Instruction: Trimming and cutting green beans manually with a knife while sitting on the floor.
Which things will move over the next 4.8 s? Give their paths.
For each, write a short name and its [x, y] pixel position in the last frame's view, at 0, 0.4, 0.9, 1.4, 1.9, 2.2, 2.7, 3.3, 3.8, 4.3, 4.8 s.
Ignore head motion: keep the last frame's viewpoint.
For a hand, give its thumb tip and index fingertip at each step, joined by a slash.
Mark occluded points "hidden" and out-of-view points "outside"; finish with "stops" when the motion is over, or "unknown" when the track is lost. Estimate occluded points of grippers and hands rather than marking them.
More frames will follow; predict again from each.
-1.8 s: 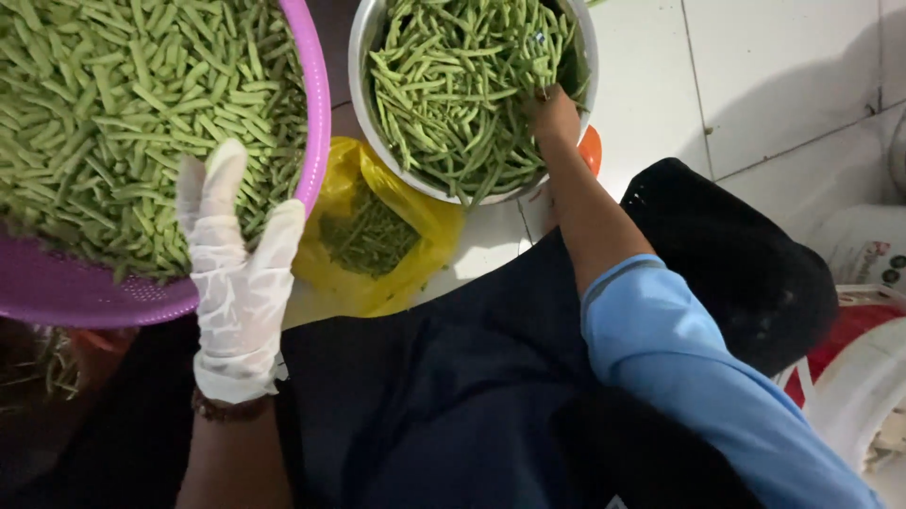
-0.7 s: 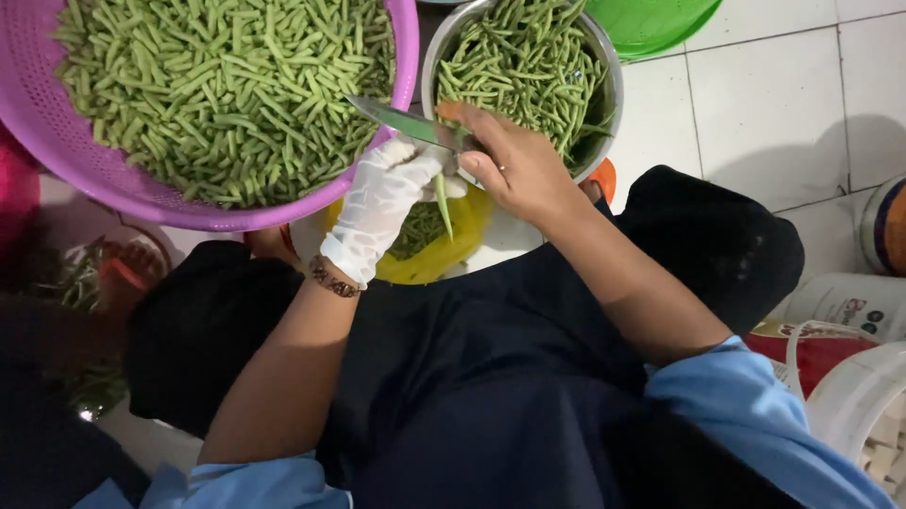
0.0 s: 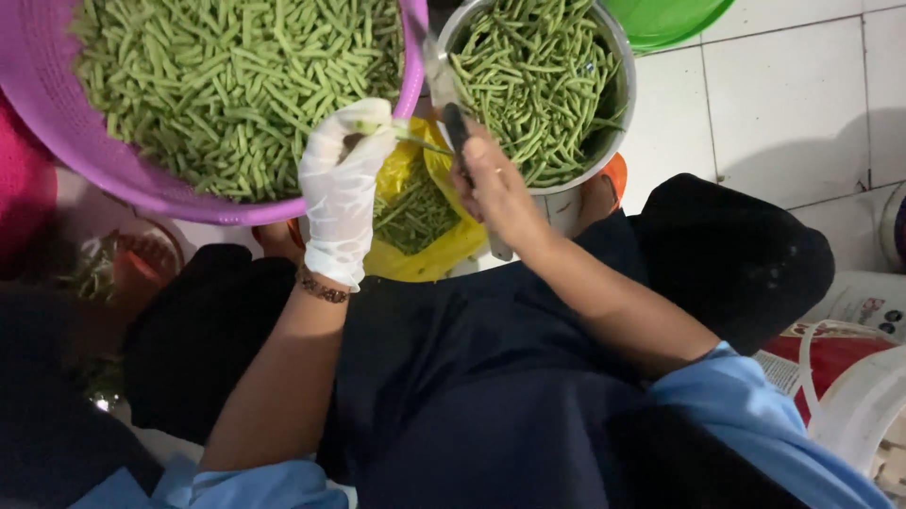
kitchen knife with pale handle: [453, 120] [438, 111] [438, 165] [404, 125] [449, 113] [464, 68] [368, 88] [589, 116] [602, 117] [488, 130] [457, 128]
green bean: [396, 133] [388, 122] [354, 121] [368, 131] [393, 114] [414, 131] [391, 161] hidden hidden hidden hidden
green bean: hidden hidden hidden hidden hidden hidden hidden hidden hidden [467, 113] [433, 186]
left hand: [398, 130]/[380, 113] [392, 125]/[371, 113] [352, 117]/[345, 82] [361, 129]/[354, 99] [391, 128]/[352, 65] [417, 151]/[419, 135] [375, 159]/[388, 147] [377, 135]/[352, 77] [431, 138]/[425, 111] [480, 142]/[465, 127] [438, 175]/[444, 155]
right hand: [480, 143]/[443, 138] [463, 131]/[440, 103] [448, 136]/[412, 171] [396, 162]/[395, 168] [430, 146]/[437, 107] [429, 93]/[425, 93] [380, 108]/[371, 103] [569, 122]/[574, 115] [576, 114]/[575, 135] [468, 181]/[488, 156] [468, 156]/[460, 90]

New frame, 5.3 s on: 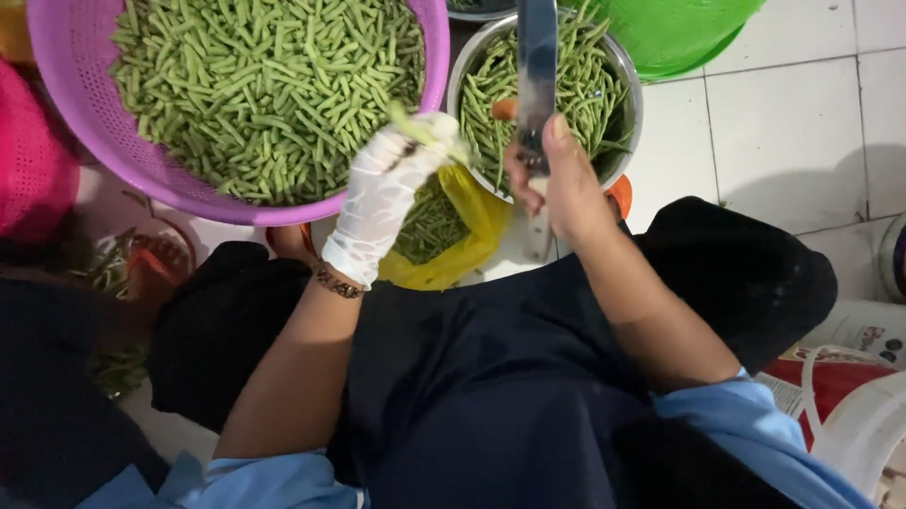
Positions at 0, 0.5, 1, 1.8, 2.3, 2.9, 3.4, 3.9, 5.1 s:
kitchen knife with pale handle: [535, 113] [504, 120] [504, 176] [460, 152] [472, 47] [619, 152] [588, 146] [614, 132] [522, 152]
green bean: [425, 134] [437, 150] [418, 122] [473, 125] hidden hidden hidden hidden hidden
left hand: [452, 139]/[453, 125] [448, 159]/[440, 149] [427, 133]/[436, 112] [441, 177]/[457, 155] [338, 70]/outside [243, 45]/[232, 19] unknown
right hand: [560, 107]/[492, 114] [528, 143]/[481, 127] [525, 160]/[489, 185] [473, 168]/[455, 112] [453, 3]/[446, 55] [610, 145]/[600, 148] [575, 169]/[579, 173] [600, 162]/[599, 150] [533, 180]/[536, 119]

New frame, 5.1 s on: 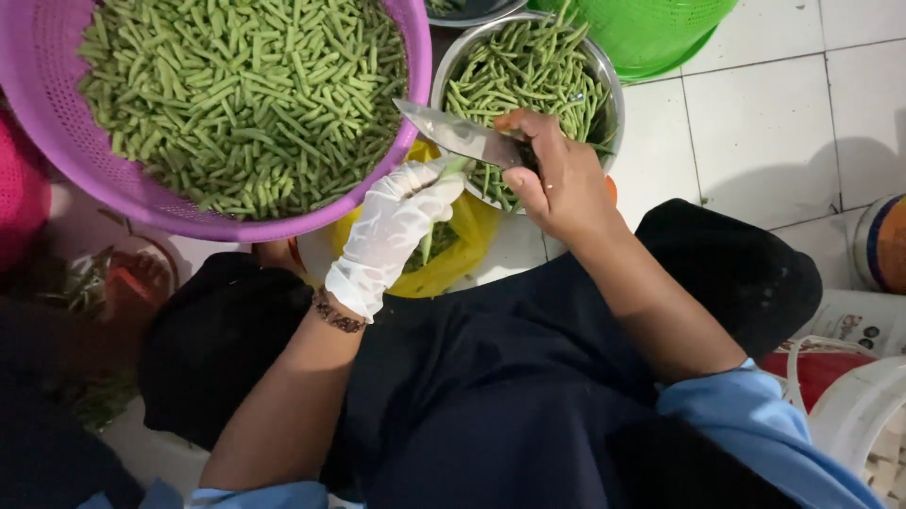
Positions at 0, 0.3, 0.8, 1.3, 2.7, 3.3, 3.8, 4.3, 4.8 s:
kitchen knife with pale handle: [495, 148] [484, 142] [508, 96] [492, 149] [462, 152] [497, 126] [522, 136] [550, 169] [537, 180]
green bean: [439, 201] [438, 204] [454, 151] [396, 124] [479, 115] [450, 176] hidden hidden hidden
left hand: [456, 190]/[455, 169] [461, 191]/[457, 164] [451, 175]/[450, 129] [440, 143]/[432, 129] [439, 165]/[435, 151] [448, 190]/[457, 160] [256, 82]/[166, 31] [315, 117]/[301, 70] [243, 83]/[179, 39]
right hand: [508, 177]/[507, 115] [496, 166]/[498, 115] [533, 85]/[483, 123] [511, 153]/[474, 148] [494, 168]/[472, 101] [526, 92]/[471, 144] [549, 114]/[499, 125] [536, 198]/[538, 202] [526, 202]/[535, 218]

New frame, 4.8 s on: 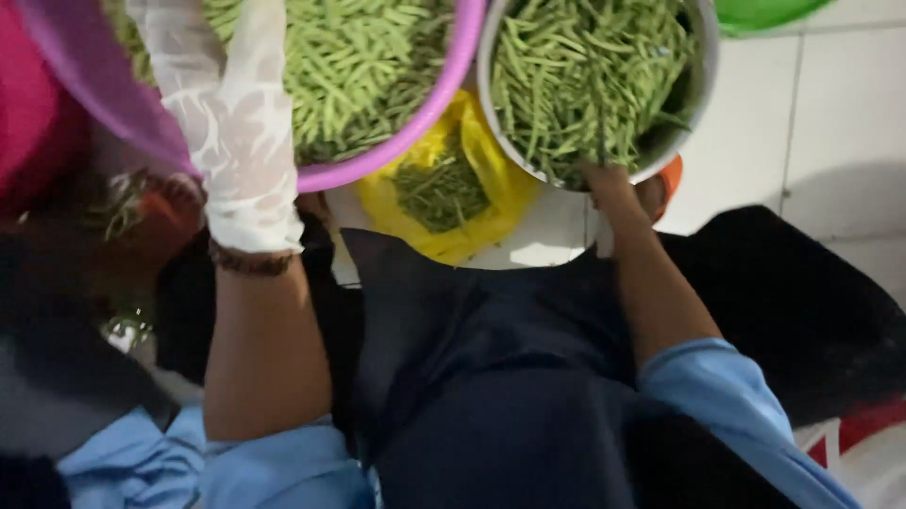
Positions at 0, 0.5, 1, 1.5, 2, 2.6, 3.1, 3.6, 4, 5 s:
kitchen knife with pale handle: [600, 141] [578, 97] [551, 80] [535, 100] [600, 33] [502, 93] [531, 75] [562, 99] [659, 124] [596, 142]
green bean: hidden [545, 110] [480, 94] [486, 152] [516, 131] [428, 88] [419, 72] hidden hidden hidden
left hand: [275, 3]/outside [531, 127]/[515, 92] [476, 115]/[475, 90] [502, 133]/[509, 117] [522, 151]/[531, 125] [465, 99]/[434, 73] [444, 83]/[433, 20] [406, 66]/outside [383, 56]/outside [514, 89]/[518, 72]
right hand: [583, 165]/[589, 184] [533, 141]/[546, 140] [548, 129]/[543, 74] [527, 135]/[552, 44] [657, 7]/[551, 80] [528, 133]/[501, 56] [583, 52]/[495, 153] [602, 102]/[551, 105] [639, 131]/[633, 126] [554, 158]/[554, 163]

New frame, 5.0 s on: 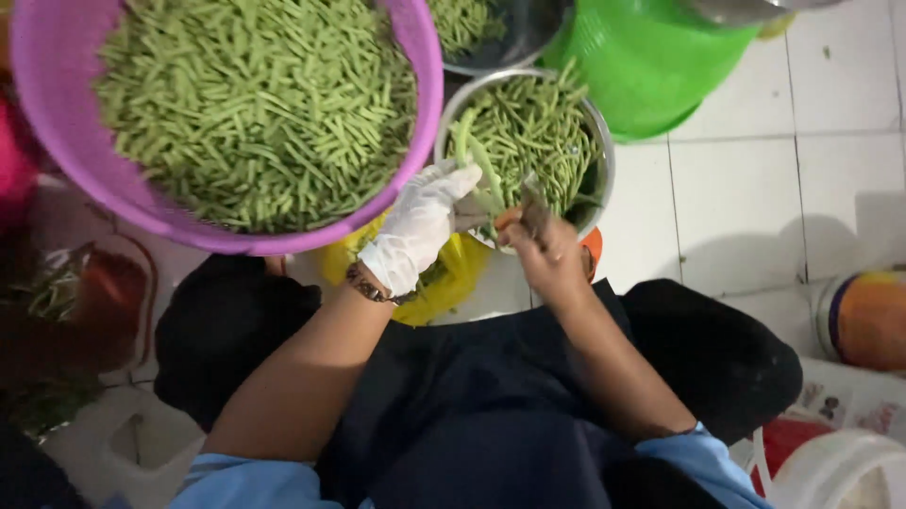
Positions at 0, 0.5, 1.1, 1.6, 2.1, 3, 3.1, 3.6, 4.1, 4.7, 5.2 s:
kitchen knife with pale handle: [535, 209] [564, 160] [479, 179] [477, 165] [528, 146] [450, 132] [461, 126] [489, 237] [500, 126] [514, 137] [474, 169]
green bean: [474, 163] [455, 161] [438, 181] [453, 185] [435, 189] [401, 156] [404, 158] [391, 139] [463, 164] [463, 174] [423, 167]
left hand: [466, 171]/[468, 160] [464, 186]/[465, 165] [459, 187]/[460, 166] [448, 194]/[450, 168] [454, 174]/[464, 155] [414, 152]/[383, 147] [419, 156]/[388, 152] [409, 131]/[380, 91] [447, 180]/[453, 172] [463, 184]/[465, 172] [437, 173]/[448, 168]
right hand: [504, 221]/[504, 226] [524, 190]/[510, 149] [525, 188]/[521, 135] [473, 187]/[490, 136] [560, 140]/[500, 158] [474, 164]/[442, 126] [483, 158]/[439, 141] [513, 207]/[470, 217] [520, 140]/[493, 103] [542, 116]/[485, 150] [507, 113]/[463, 200]

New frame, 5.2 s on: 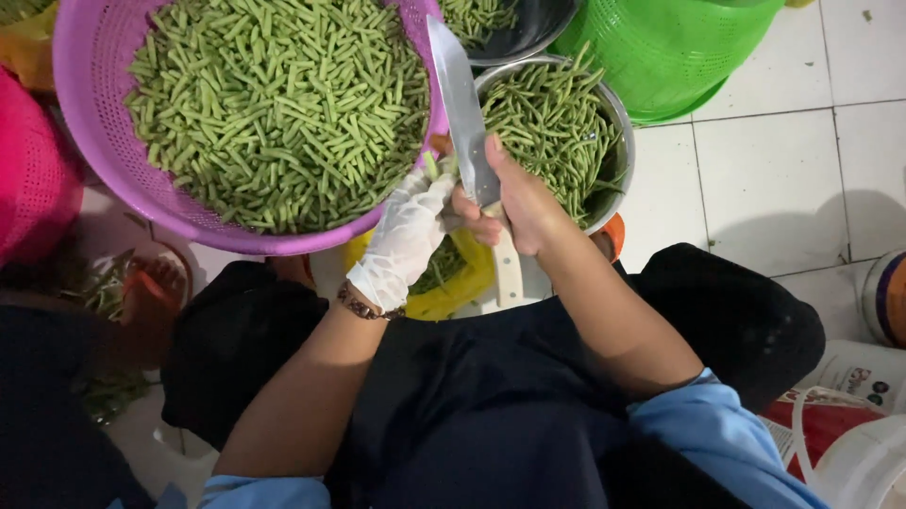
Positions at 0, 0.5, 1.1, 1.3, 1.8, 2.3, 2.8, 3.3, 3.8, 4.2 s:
kitchen knife with pale handle: [477, 167] [615, 142] [503, 195] [515, 197] [500, 208] [478, 172] [501, 148] [464, 187] [499, 195] [478, 158]
green bean: hidden hidden hidden hidden [470, 176] [446, 189] [465, 175] [511, 158] [423, 166] [423, 169]
left hand: [446, 172]/[457, 166] [359, 134]/[304, 118] [403, 164]/[376, 106] [414, 166]/[398, 115] [484, 171]/[466, 145] [454, 200]/[453, 175] [453, 199]/[458, 186] [471, 205]/[471, 181] [436, 168]/[421, 154] [445, 164]/[426, 152]
right hand: [507, 109]/[469, 198] [648, 111]/[591, 132] [502, 216]/[514, 219] [511, 217]/[517, 229] [481, 224]/[486, 229] [496, 188]/[485, 121] [506, 170]/[510, 125] [475, 205]/[474, 172] [526, 202]/[486, 204] [504, 180]/[454, 150]

